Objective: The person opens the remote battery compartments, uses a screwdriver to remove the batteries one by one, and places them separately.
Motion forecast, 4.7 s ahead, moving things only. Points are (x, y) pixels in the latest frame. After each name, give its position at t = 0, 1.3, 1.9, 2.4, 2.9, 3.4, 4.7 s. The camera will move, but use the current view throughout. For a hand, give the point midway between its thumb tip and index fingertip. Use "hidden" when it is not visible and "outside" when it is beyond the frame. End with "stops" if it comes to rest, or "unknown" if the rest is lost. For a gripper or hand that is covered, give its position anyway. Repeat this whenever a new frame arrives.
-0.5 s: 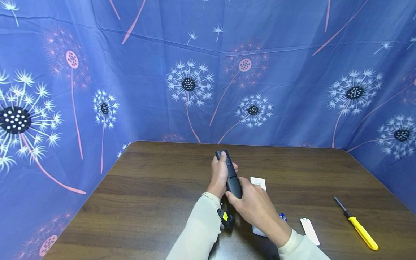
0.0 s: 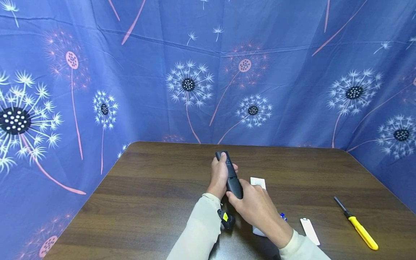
black remote control: (229, 174) (225, 174) (222, 173) (218, 172) stops
black battery cover: (235, 188) (241, 195) (242, 203) (240, 209) (239, 216) (237, 221) (233, 230)
blue and silver battery: hidden (230, 187) (227, 185) (224, 183) stops
blue and silver battery: hidden (227, 188) (224, 185) (221, 183) stops
left hand: (229, 156) (226, 155) (222, 154) (217, 153) stops
right hand: (236, 191) (240, 191) (239, 199) (238, 207) (238, 215) (236, 222) (237, 239)

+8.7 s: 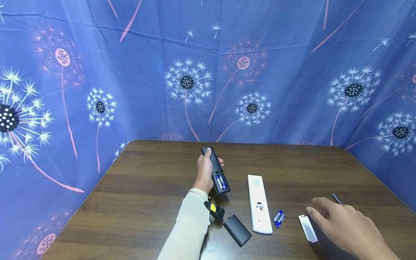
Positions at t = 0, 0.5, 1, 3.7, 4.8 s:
yellow-handled screwdriver: (353, 219) (353, 219) (353, 219) (345, 213) (307, 208)
right hand: (315, 206) (327, 203) (340, 200) (346, 209) (305, 207)

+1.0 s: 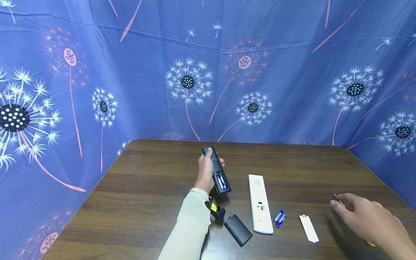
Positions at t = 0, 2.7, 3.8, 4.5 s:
yellow-handled screwdriver: (354, 220) (347, 213) (309, 208) (293, 209)
right hand: (341, 200) (348, 209) (307, 207) (291, 211)

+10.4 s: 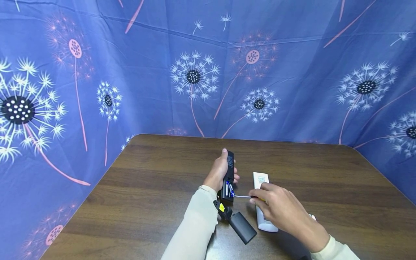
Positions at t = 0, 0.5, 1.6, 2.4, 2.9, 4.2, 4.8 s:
yellow-handled screwdriver: (261, 199) (266, 200) (266, 200) (264, 193) (260, 189) (256, 185) (257, 185)
blue and silver battery: (231, 189) (233, 190) (250, 215) stops
right hand: (255, 201) (258, 202) (258, 202) (258, 195) (254, 190) (250, 188) (250, 186)

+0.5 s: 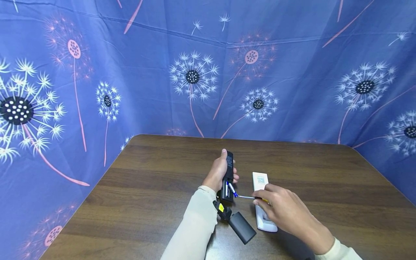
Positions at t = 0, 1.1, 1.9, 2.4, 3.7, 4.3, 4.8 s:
yellow-handled screwdriver: (265, 200) (265, 199) (263, 193) (259, 188) (256, 185) stops
blue and silver battery: (233, 190) (249, 215) stops
right hand: (257, 202) (257, 202) (257, 195) (253, 190) (249, 187) stops

